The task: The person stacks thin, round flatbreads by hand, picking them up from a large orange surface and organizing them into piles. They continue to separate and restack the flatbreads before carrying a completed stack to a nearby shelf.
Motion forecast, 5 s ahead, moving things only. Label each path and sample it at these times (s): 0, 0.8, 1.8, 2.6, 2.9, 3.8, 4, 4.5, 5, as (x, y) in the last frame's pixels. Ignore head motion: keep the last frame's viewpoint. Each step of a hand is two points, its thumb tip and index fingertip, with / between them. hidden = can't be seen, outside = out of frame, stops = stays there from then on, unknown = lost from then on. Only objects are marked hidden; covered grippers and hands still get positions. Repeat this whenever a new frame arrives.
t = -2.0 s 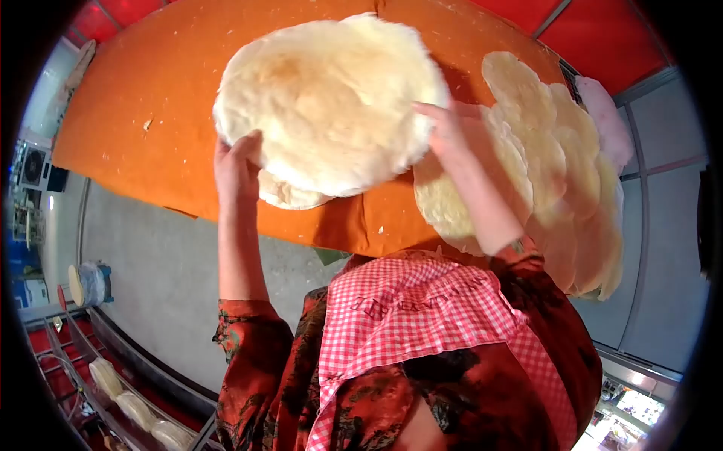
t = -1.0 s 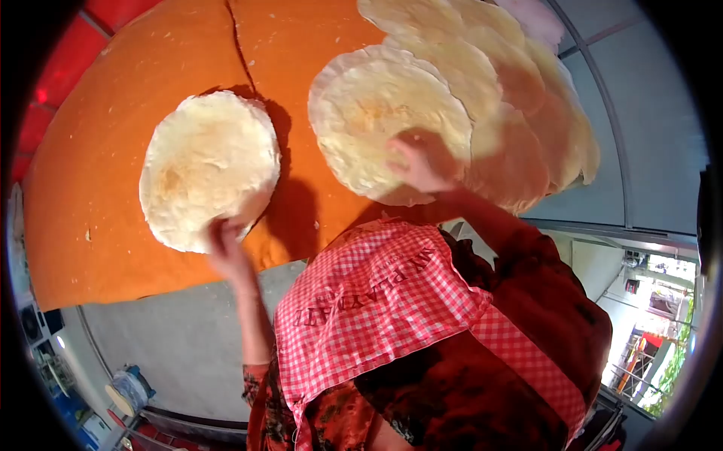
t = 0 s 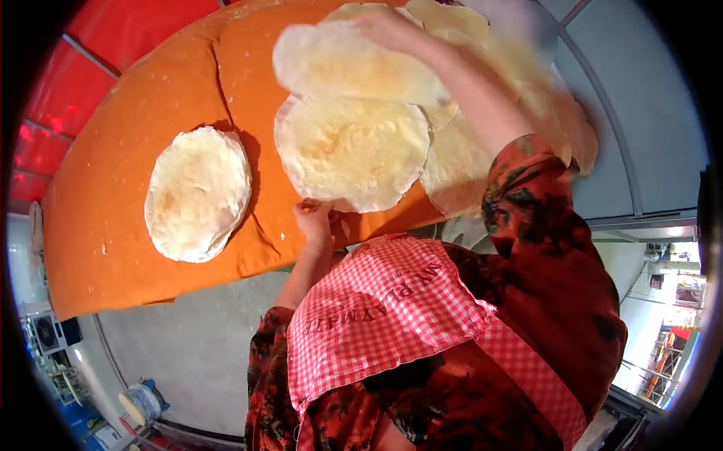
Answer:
bunch of thin pale flatbreads: (352, 149) (345, 130) (339, 122) (344, 152) (345, 153) (267, 129) (170, 154) (191, 193) (195, 191)
left hand: (328, 203)/(313, 202) (324, 190)/(310, 189) (308, 172)/(310, 167) (297, 191)/(295, 189) (296, 190)/(295, 185) (200, 168)/(198, 157) (133, 219)/(128, 208) (173, 252)/(161, 253) (218, 235)/(195, 221)
right hand: (360, 43)/(361, 51) (365, 167)/(358, 162) (335, 174)/(325, 159) (353, 82)/(345, 72) (404, 208)/(404, 212) (329, 84)/(327, 55) (211, 113)/(210, 87) (227, 165)/(230, 154) (194, 167)/(185, 148)

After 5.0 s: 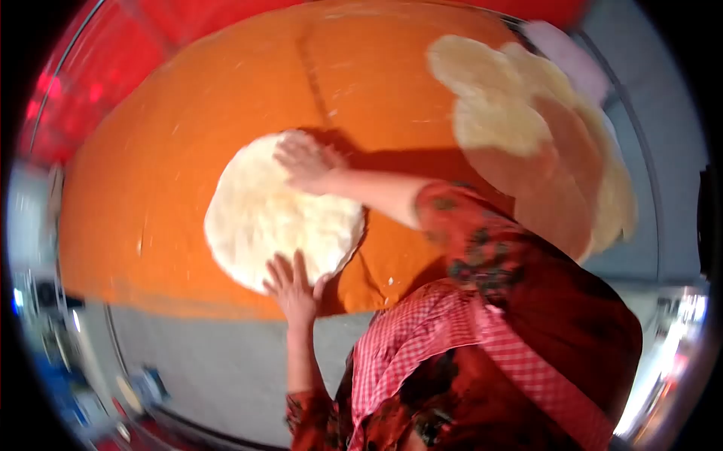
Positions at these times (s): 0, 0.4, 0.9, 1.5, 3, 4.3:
bunch of thin pale flatbreads: (472, 68) (472, 68) (501, 75) (542, 129) (590, 221) (568, 197)
left hand: (326, 275)/(294, 253) (331, 273)/(299, 254) (463, 206)/(454, 190) (463, 205)/(452, 189) (536, 275)/(533, 280) (508, 221)/(506, 218)
right hand: (288, 185)/(278, 159) (354, 166)/(347, 150) (509, 95)/(510, 96) (556, 142)/(561, 144) (598, 220)/(596, 222) (539, 240)/(537, 223)

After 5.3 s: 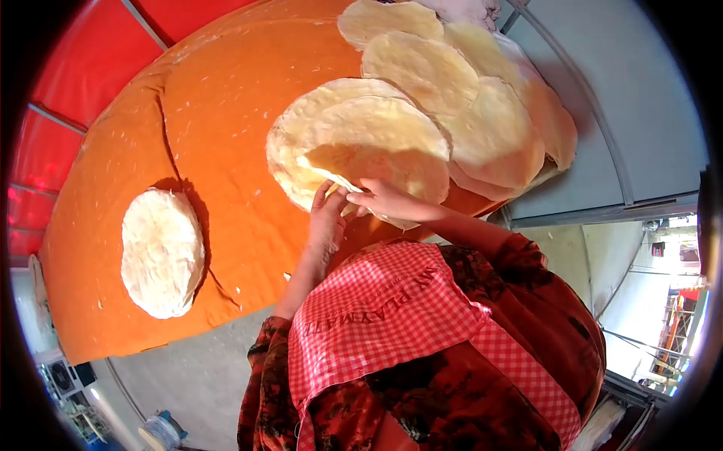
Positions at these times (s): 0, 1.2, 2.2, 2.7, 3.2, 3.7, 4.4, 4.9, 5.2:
bunch of thin pale flatbreads: (367, 152) (358, 155) (340, 106) (339, 149) (336, 154) (336, 108) (333, 126) (346, 160) (353, 159)
left hand: (339, 187)/(338, 180) (322, 208)/(332, 204) (307, 204)/(314, 199) (317, 197)/(319, 194) (325, 194)/(321, 197) (316, 194)/(318, 197) (298, 191)/(306, 186) (308, 206)/(307, 205) (306, 205)/(308, 200)
right hand: (348, 198)/(348, 197) (357, 210)/(362, 206) (343, 161)/(329, 157) (319, 189)/(323, 177) (327, 142)/(331, 144) (328, 159)/(326, 159) (310, 110)/(300, 99) (411, 140)/(406, 139) (416, 157)/(415, 144)

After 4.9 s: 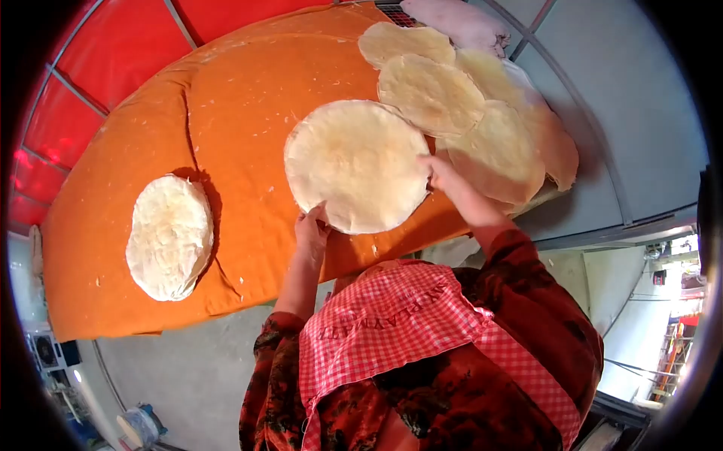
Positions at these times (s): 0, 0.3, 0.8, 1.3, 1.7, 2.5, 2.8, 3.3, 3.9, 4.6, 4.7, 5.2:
bunch of thin pale flatbreads: (357, 166) (359, 168) (361, 162) (137, 206) (175, 235) stops
bunch of thin golden flatbreads: hidden hidden (312, 142) (312, 142) (312, 142) (343, 147) (344, 172) (342, 181) (333, 150) (323, 183) stops
left hand: (319, 204)/(318, 204) (317, 203)/(319, 200) (288, 188)/(289, 179) (113, 281)/(109, 273) (159, 294)/(157, 297) (309, 224)/(320, 224) (319, 221)/(322, 210) (324, 223)/(320, 215) (309, 227)/(314, 223) (258, 225)/(254, 224) (258, 223)/(253, 224) (250, 225)/(253, 230)
right hand: (418, 152)/(413, 152) (421, 166)/(422, 155) (401, 133)/(403, 104) (151, 176)/(153, 148) (187, 206)/(192, 190) (361, 198)/(352, 183) (333, 240)/(328, 209) (336, 206)/(332, 194) (339, 191)/(331, 188) (337, 236)/(332, 223) stops

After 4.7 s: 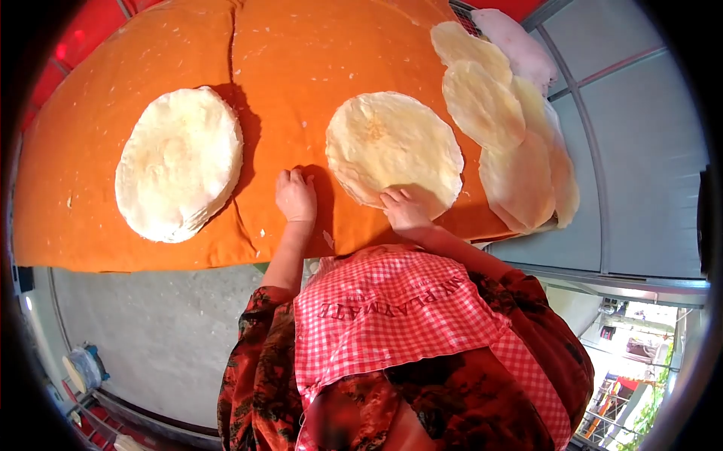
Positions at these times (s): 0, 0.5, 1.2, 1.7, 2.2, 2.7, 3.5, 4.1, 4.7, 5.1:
bunch of thin golden flatbreads: (394, 154) (397, 155) (427, 162) (411, 156) (395, 116) (351, 154) (289, 130) (164, 162) (173, 159) (172, 156)
left hand: (305, 174)/(298, 173) (297, 174)/(299, 180) (361, 205)/(364, 197) (316, 228)/(305, 217) (304, 188)/(322, 178) (295, 184)/(293, 188) (195, 117)/(198, 103) (118, 205)/(113, 197) (128, 204)/(119, 209) (128, 204)/(131, 212)
right hand: (388, 211)/(383, 197) (391, 208)/(385, 197) (385, 214)/(379, 203) (393, 208)/(384, 196) (441, 67)/(422, 50) (416, 147)/(409, 144) (388, 111)/(378, 95) (214, 143)/(214, 141) (232, 147)/(246, 139) (214, 145)/(226, 145)

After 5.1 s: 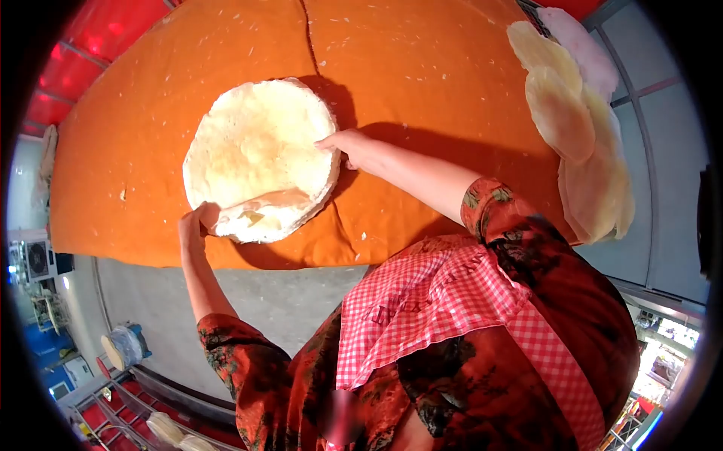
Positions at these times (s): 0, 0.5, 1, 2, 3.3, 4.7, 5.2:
stack of round flatbreads: (262, 160) (280, 154) (459, 145) (470, 148) stops
bunch of thin golden flatbreads: (260, 153) (281, 145) (464, 140) (471, 146) stops
thin golden round flatbreads: (559, 115) (559, 115) (559, 115) (564, 118) (612, 172) (569, 187) (565, 184)
thin golden round flatbreads: (587, 194) (587, 194) (587, 194) (587, 194) (578, 207) (566, 209) (563, 206)
left hand: (203, 202)/(207, 210) (220, 199)/(224, 200) (395, 155)/(383, 149) (507, 235)/(501, 197) (582, 230)/(579, 226) (567, 193)/(572, 192) (565, 211)/(565, 204)
right hand: (315, 144)/(323, 143) (345, 130)/(337, 120) (526, 163)/(515, 155) (550, 149)/(555, 129) (639, 211)/(639, 209) (578, 220)/(577, 200) (574, 219)/(572, 201)

